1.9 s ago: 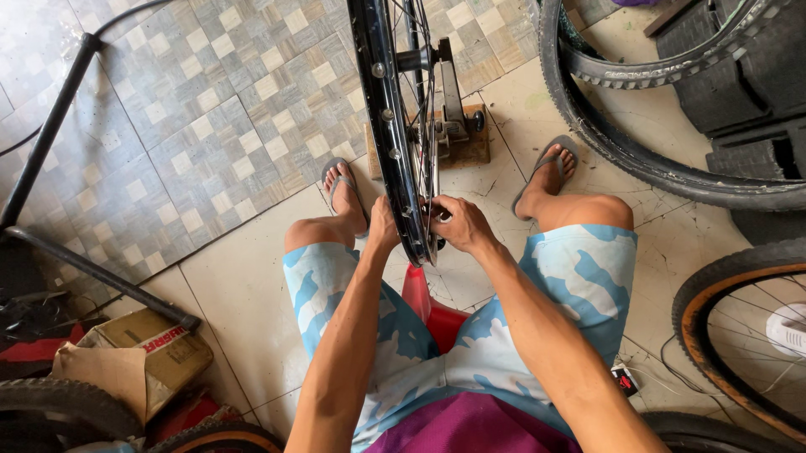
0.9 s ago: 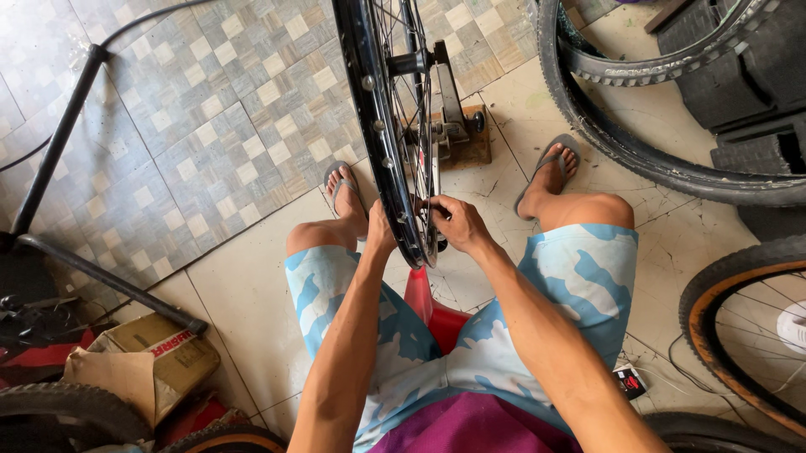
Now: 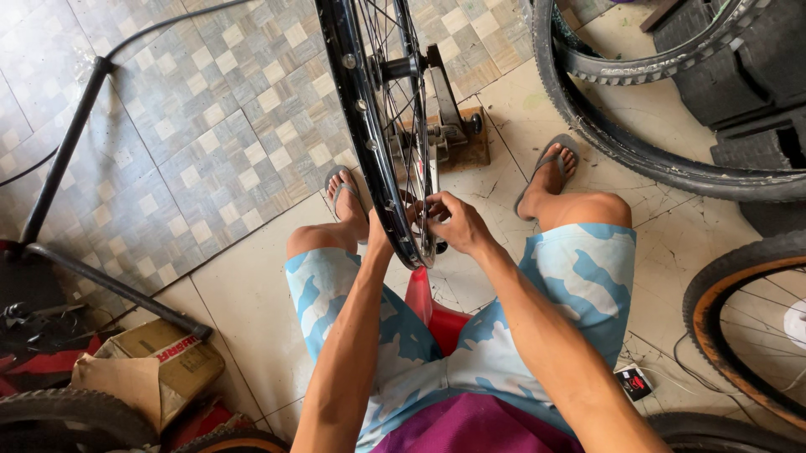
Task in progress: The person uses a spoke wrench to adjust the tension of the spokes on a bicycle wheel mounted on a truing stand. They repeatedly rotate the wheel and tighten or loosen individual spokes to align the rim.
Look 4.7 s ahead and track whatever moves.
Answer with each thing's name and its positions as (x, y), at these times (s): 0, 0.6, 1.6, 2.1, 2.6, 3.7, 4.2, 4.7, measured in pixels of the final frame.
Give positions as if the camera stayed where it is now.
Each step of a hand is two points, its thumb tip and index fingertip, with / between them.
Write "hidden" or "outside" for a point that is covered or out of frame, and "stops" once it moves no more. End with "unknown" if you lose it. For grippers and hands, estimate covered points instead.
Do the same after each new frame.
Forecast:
black spoked bicycle wheel without tire: (383, 111) (376, 109) (375, 107) (380, 110) (383, 108) (429, 110) (455, 96) (437, 105)
small black loop spoke wrench: (432, 209) (435, 211) (448, 192) (445, 197) (435, 212) (416, 206) (422, 203) (423, 203)
left hand: (422, 203)/(410, 203) (425, 210)/(406, 217) (409, 188)/(407, 185) (407, 184)/(413, 181) (419, 208)/(422, 206) stops
right hand: (423, 223)/(428, 203) (428, 220)/(430, 203) (451, 191)/(452, 188) (448, 197)/(449, 193) (444, 224)/(426, 211) (443, 210)/(441, 204) (436, 225)/(434, 207) (448, 213)/(446, 213)

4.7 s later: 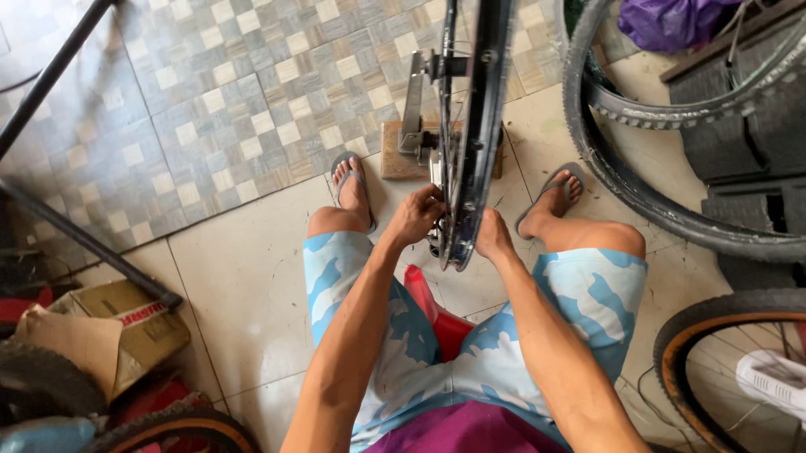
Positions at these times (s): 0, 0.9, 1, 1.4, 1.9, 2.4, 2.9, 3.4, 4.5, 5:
black spoked bicycle wheel without tire: (474, 111) (425, 102) (427, 102) (431, 105) (412, 105) (424, 111) (432, 114) (447, 114) (489, 104) (484, 107)
small black loop spoke wrench: (442, 204) (454, 221) (453, 222) (465, 197) (451, 222) (456, 222) (451, 222) (459, 226) (449, 210) (444, 207)
right hand: (462, 219)/(460, 218) (452, 224)/(446, 219) (449, 226)/(444, 226) (469, 201)/(469, 205) (452, 225)/(451, 224) (445, 228)/(449, 231) (442, 228)/(456, 229) (452, 234)/(440, 225) (440, 223)/(451, 215) (453, 222)/(443, 217)

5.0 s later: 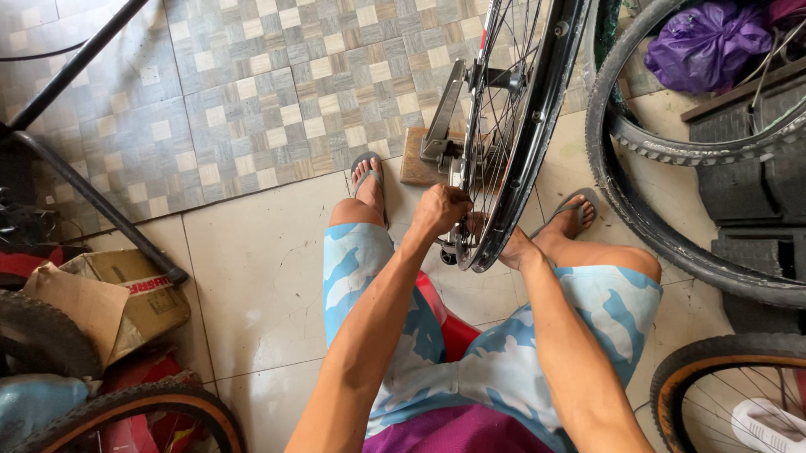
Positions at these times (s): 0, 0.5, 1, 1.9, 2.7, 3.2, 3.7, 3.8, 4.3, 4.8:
black spoked bicycle wheel without tire: (520, 118) (509, 122) (477, 116) (453, 113) (457, 112) (455, 114) (470, 111) (471, 110) (467, 112) (464, 113)
small black loop spoke wrench: (467, 209) (483, 206) (500, 204) (467, 223) (467, 221) (466, 223) (473, 226) (475, 211) (499, 207) (498, 207)
left hand: (468, 205)/(466, 200) (464, 181)/(463, 184) (457, 181)/(459, 176) (456, 209)/(454, 209) (458, 215)/(449, 218) (459, 219)/(441, 222) (460, 201)/(465, 198) (465, 195)/(466, 202) (453, 183)/(458, 185) (462, 181)/(463, 184)
right hand: (474, 225)/(464, 220) (476, 223)/(468, 226) (507, 203)/(503, 209) (466, 227)/(466, 229) (458, 235)/(465, 207) (454, 240)/(466, 204) (462, 233)/(465, 231) (474, 217)/(475, 220) (492, 207)/(495, 215) (489, 208)/(493, 216)

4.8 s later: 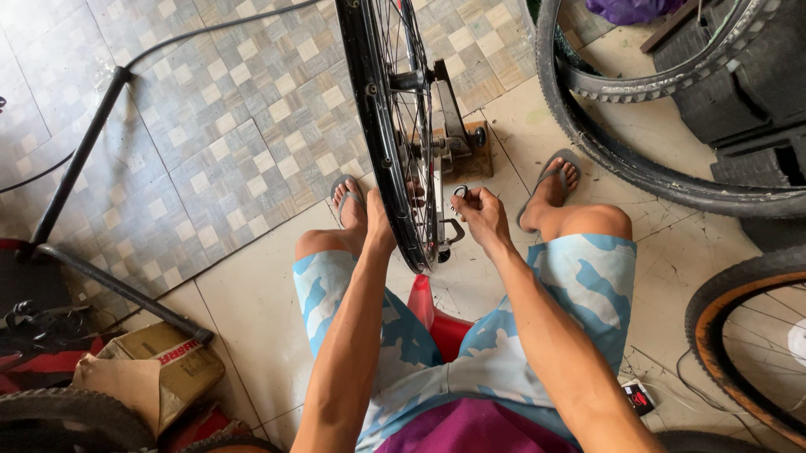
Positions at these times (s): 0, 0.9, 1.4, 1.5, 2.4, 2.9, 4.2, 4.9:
small black loop spoke wrench: (461, 194) (459, 195) (441, 208) (437, 215) (438, 222) (436, 221) stops
left hand: (411, 182)/(416, 183) (405, 178)/(417, 170) (403, 179)/(412, 187) (402, 185)/(412, 195) (424, 216)/(424, 210) (424, 214)/(416, 209) (427, 219)/(411, 226) (406, 190)/(413, 196)
right hand: (451, 198)/(461, 203) (451, 199)/(461, 206) (438, 215)/(443, 218) (436, 222)/(443, 224) (428, 232)/(440, 228) (424, 235)/(434, 220) (427, 229)/(423, 209) (430, 231)/(426, 212)

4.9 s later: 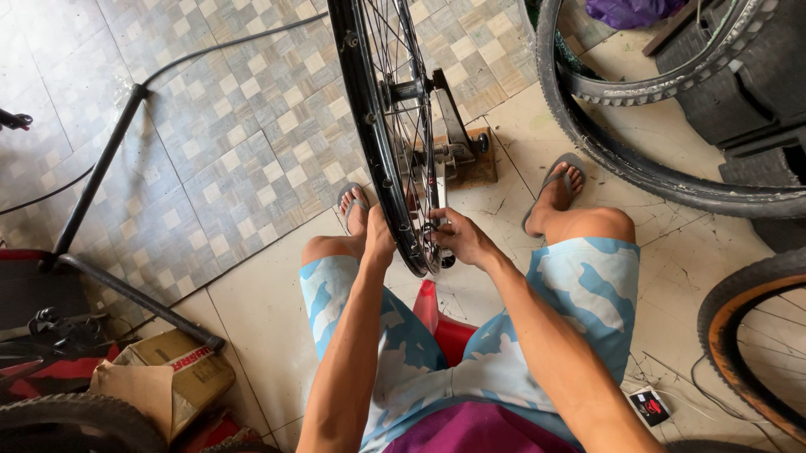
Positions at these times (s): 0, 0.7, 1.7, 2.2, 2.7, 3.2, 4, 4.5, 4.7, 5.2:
black spoked bicycle wheel without tire: (389, 122) (385, 121) (387, 121) (387, 122) (389, 121) (386, 122) (438, 121) (452, 120) (445, 122) (406, 131)
small black loop spoke wrench: (435, 224) (463, 197) (464, 199) (465, 200) (466, 200) (465, 202) (482, 214) hidden hidden hidden
left hand: (405, 197)/(413, 202) (420, 198)/(410, 191) (392, 176)/(401, 179) (413, 185)/(419, 190) (413, 179)/(423, 188) (395, 179)/(407, 182) (419, 181)/(422, 180) (424, 177)/(425, 172) (425, 178)/(423, 180) (360, 138)/(374, 133)
right hand: (431, 237)/(427, 218) (460, 197)/(462, 203) (458, 201)/(464, 209) (459, 203)/(465, 209) (460, 204)/(466, 210) (459, 206)/(467, 211) (472, 211)/(477, 217) (478, 220)/(476, 215) stops

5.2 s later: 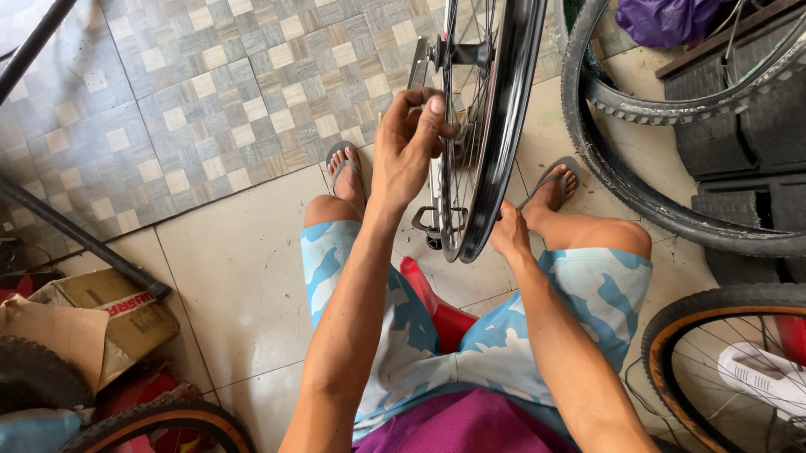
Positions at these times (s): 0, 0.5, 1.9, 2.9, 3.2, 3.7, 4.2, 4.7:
black spoked bicycle wheel without tire: (486, 106) (488, 105) (485, 105) (486, 105) (485, 104) (477, 107) (434, 102) (419, 91)
small black loop spoke wrench: hidden hidden hidden hidden hidden (488, 215) (472, 204) (464, 200)
left hand: (438, 100)/(442, 99) (432, 148)/(433, 151) (437, 170)/(433, 171) (470, 59)/(476, 38) (453, 76)/(470, 75) (454, 167)/(443, 163) (433, 178)/(437, 172) (462, 178)/(453, 175)
right hand: (478, 214)/(482, 204) (479, 214)/(484, 208) (482, 213)/(483, 208) (476, 215)/(480, 207) (475, 213)/(479, 207) (472, 212)/(480, 217) (468, 209)/(475, 210) (461, 206)/(466, 207)

